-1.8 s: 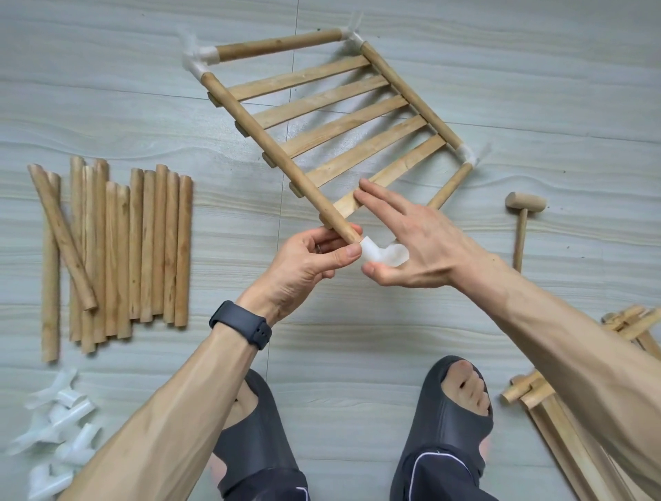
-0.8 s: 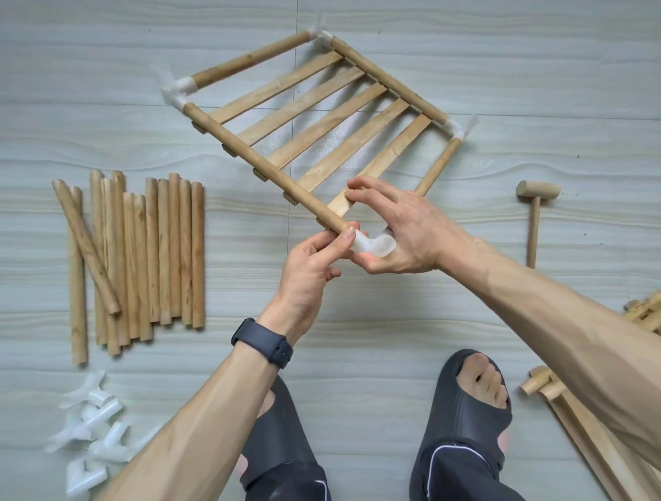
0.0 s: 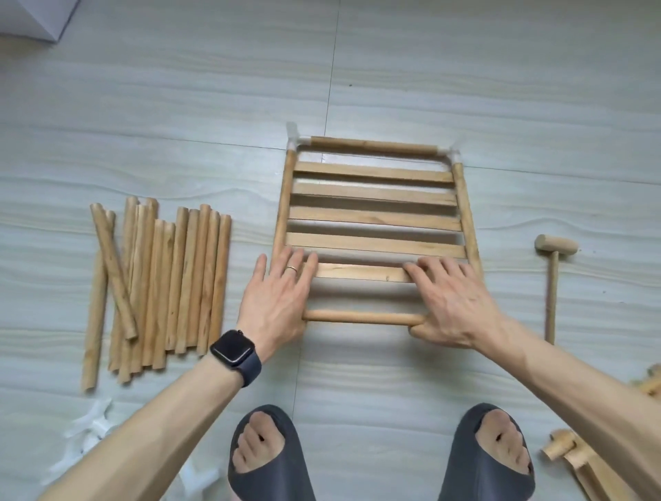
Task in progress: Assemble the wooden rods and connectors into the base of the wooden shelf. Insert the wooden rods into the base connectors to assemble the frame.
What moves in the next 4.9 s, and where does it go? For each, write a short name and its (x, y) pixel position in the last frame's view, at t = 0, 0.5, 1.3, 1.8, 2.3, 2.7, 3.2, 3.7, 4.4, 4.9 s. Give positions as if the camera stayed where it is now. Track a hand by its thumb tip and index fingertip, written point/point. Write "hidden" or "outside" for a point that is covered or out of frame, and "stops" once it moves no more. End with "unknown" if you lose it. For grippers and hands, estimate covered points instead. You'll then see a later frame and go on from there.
slatted wooden shelf base: (374, 225) (385, 233) (396, 237) (400, 278) (393, 278) (393, 283) (361, 297) stops
round wooden rod: (220, 283) (220, 283) (220, 283) (220, 283) (220, 283) (220, 283) (220, 283) (209, 263) (291, 282) (320, 251)
round wooden rod: (208, 282) (208, 282) (208, 282) (208, 282) (208, 282) (208, 282) (208, 282) (200, 265) (266, 271) (256, 271)
left hand: (298, 304)/(310, 247) (289, 302)/(305, 284) (299, 303)/(313, 287) (346, 353)/(315, 316) (355, 309)/(322, 250) (351, 313)/(322, 254) (222, 278)/(198, 267) (209, 270)/(204, 252) (304, 245)/(317, 257) (270, 246)/(234, 214)
right hand: (418, 329)/(414, 274) (472, 323)/(461, 294) (477, 322)/(464, 291) (467, 385)/(466, 336) (406, 330)/(419, 269) (402, 333)/(415, 268) (302, 329)/(306, 263) (303, 336)/(300, 266) (280, 210)/(289, 243) (342, 201)/(338, 226)

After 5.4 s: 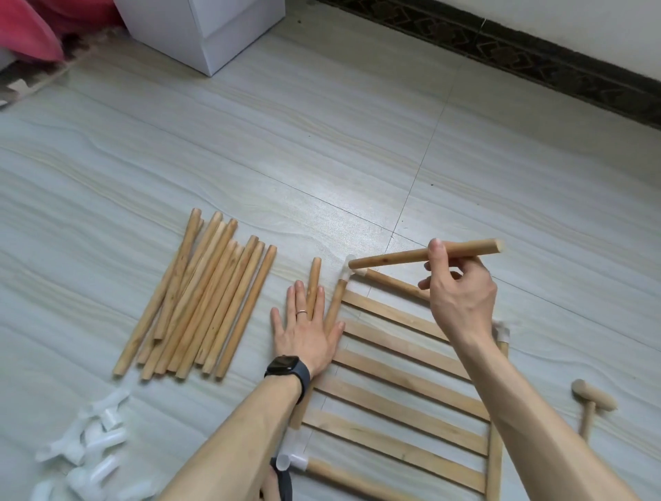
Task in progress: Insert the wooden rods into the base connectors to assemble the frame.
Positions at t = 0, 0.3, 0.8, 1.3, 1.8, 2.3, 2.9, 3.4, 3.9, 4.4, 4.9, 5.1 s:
slatted wooden shelf base: (405, 380) (405, 380) (405, 380) (405, 380) (405, 380) (405, 380) (405, 380) (405, 380) (405, 380) (434, 338) (400, 365) (398, 369)
round wooden rod: (423, 254) (414, 236) (360, 211) (374, 216) (369, 223) (574, 305) stops
round wooden rod: (308, 336) (308, 332) (308, 330) (306, 336) (300, 317) (303, 311) (250, 290) (278, 299) (307, 350) (314, 312) (361, 214) (361, 214)
left hand: (340, 318)/(317, 283) (338, 316)/(316, 282) (340, 316)/(317, 283) (337, 315)/(315, 284) (330, 305)/(314, 286) (299, 284)/(277, 253) (245, 280)/(223, 251) (285, 290)/(260, 257) (334, 311)/(307, 361) (338, 277)/(311, 320) (320, 257)/(315, 238) (259, 307)/(242, 294)
right hand: (440, 237)/(431, 253) (420, 216)/(417, 234) (350, 198)/(366, 213) (367, 201)/(379, 220) (366, 202)/(375, 222) (324, 391)/(370, 339) (342, 330)/(386, 289) (342, 327)/(386, 287) (342, 328)/(387, 287) (418, 330)/(429, 325) (396, 350)/(404, 354) (393, 358)/(402, 368)

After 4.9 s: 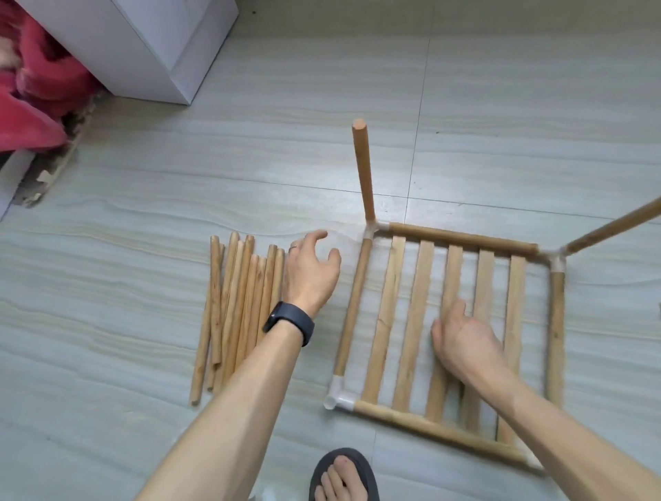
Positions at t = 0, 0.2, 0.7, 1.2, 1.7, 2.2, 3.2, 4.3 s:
slatted wooden shelf base: (449, 333) (447, 337) (451, 353) stops
round wooden rod: (287, 305) (285, 308) (323, 353) outside outside outside outside outside
round wooden rod: (274, 307) (273, 308) (295, 332) (338, 330) (338, 330) (338, 330) (338, 330) (301, 328)
left hand: (335, 249)/(326, 231) (294, 311)/(276, 303) (329, 339)/(325, 338) (614, 417)/(551, 397) (520, 479)/(516, 426) (508, 456)/(515, 417) (304, 334)/(299, 320) (284, 308)/(306, 314)
right hand: (441, 318)/(451, 320) (439, 327)/(451, 335) (443, 352)/(453, 314) outside outside outside (386, 451)/(380, 382) (390, 412)/(390, 350)

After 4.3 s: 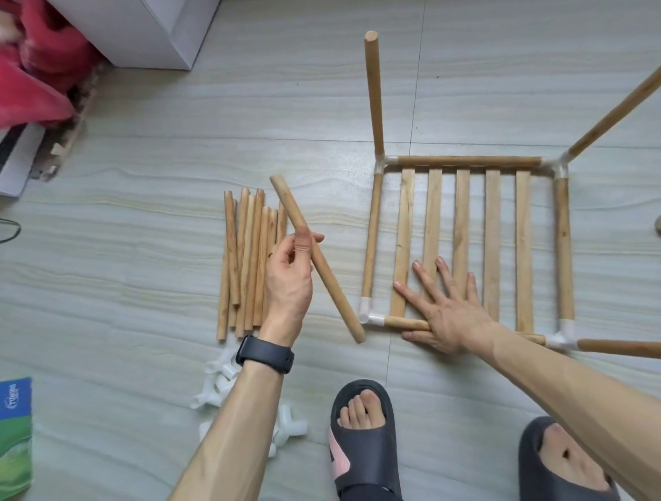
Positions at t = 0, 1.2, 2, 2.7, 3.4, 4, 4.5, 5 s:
round wooden rod: (317, 258) (324, 280) (354, 292) (336, 307) (362, 331) stops
white plastic connector: (289, 426) (289, 426) (289, 426) (289, 426) (290, 433) (281, 362) (322, 484) (318, 437)
left hand: (302, 228)/(322, 237) (332, 275)/(327, 272) (368, 245)/(368, 279) (347, 248)/(343, 273) (285, 440)/(290, 406) (312, 372)/(283, 323) (380, 499)/(321, 399) (329, 467)/(285, 363)
right hand: (402, 335)/(399, 281) (401, 335)/(399, 282) (401, 336)/(399, 282) (398, 335)/(397, 281) (422, 342)/(388, 310) (398, 364)/(403, 336) (363, 445)/(332, 399) (369, 418)/(355, 376)

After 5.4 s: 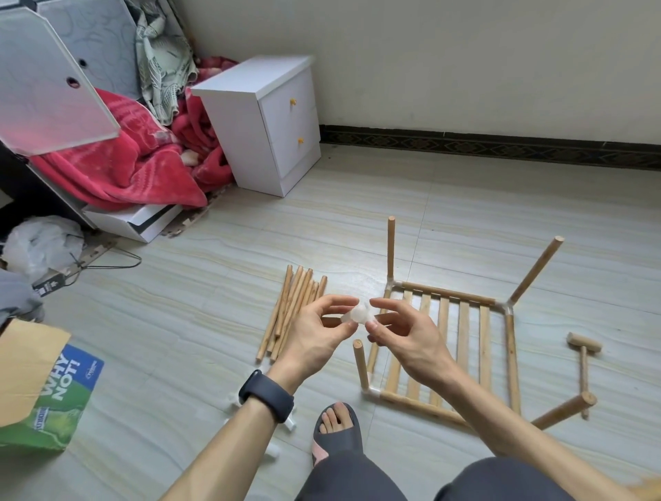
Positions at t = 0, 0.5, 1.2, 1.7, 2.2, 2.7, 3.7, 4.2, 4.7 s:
white plastic connector: (360, 314) (365, 324) (366, 340) (363, 339) (359, 331) (355, 338) (371, 331) stops
white plastic connector: hidden hidden hidden hidden hidden hidden hidden (288, 393) (282, 410)
left hand: (360, 320)/(358, 299) (363, 330)/(359, 311) (359, 331)/(353, 329) (358, 349)/(367, 326) (357, 343)/(360, 327) (348, 346)/(355, 330) (366, 337)/(376, 325) (332, 334)/(329, 308) (292, 400)/(293, 395)
right hand: (366, 321)/(369, 302) (368, 326)/(367, 315) (365, 323)/(362, 313) (349, 357)/(356, 368) (355, 368)/(360, 373) (355, 370)/(353, 366) (364, 364)/(365, 370) stops

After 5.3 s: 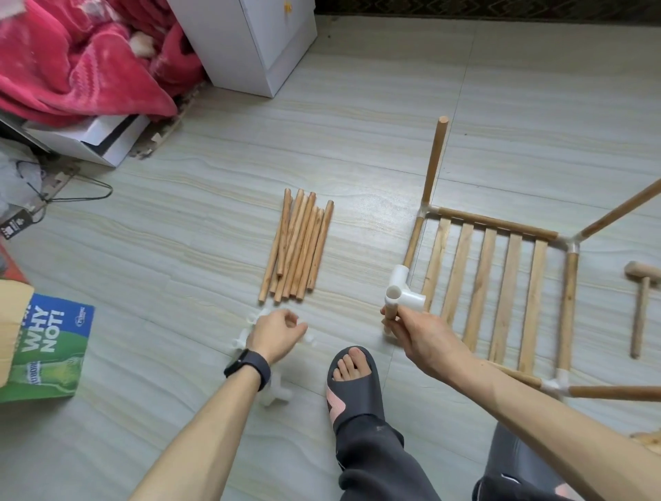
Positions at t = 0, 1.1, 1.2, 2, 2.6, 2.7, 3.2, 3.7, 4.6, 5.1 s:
slatted wooden shelf base: (481, 287) (481, 287) (481, 287) (481, 287) (481, 287) (481, 287) (481, 287) (481, 287) (478, 291) (480, 266)
round wooden rod: (618, 393) (618, 393) (618, 393) (618, 393) (618, 393) (618, 393) (618, 393) (618, 393) (626, 391) (659, 310)
round wooden rod: (390, 317) hidden hidden (441, 334) (441, 334) (441, 334) (441, 334) (441, 334) (439, 355) (481, 353)
white plastic connector: (400, 291) (400, 291) (400, 291) (400, 291) (400, 291) (400, 291) (400, 291) (400, 291) (411, 289) (460, 297)
white plastic connector: (302, 333) outside outside outside outside outside outside outside outside outside
left hand: (304, 320)/(297, 319) outside outside outside outside outside outside outside (424, 263)/(412, 288) (462, 258)/(460, 286)
right hand: (388, 319)/(389, 321) outside outside outside outside outside outside outside outside/(652, 362) outside

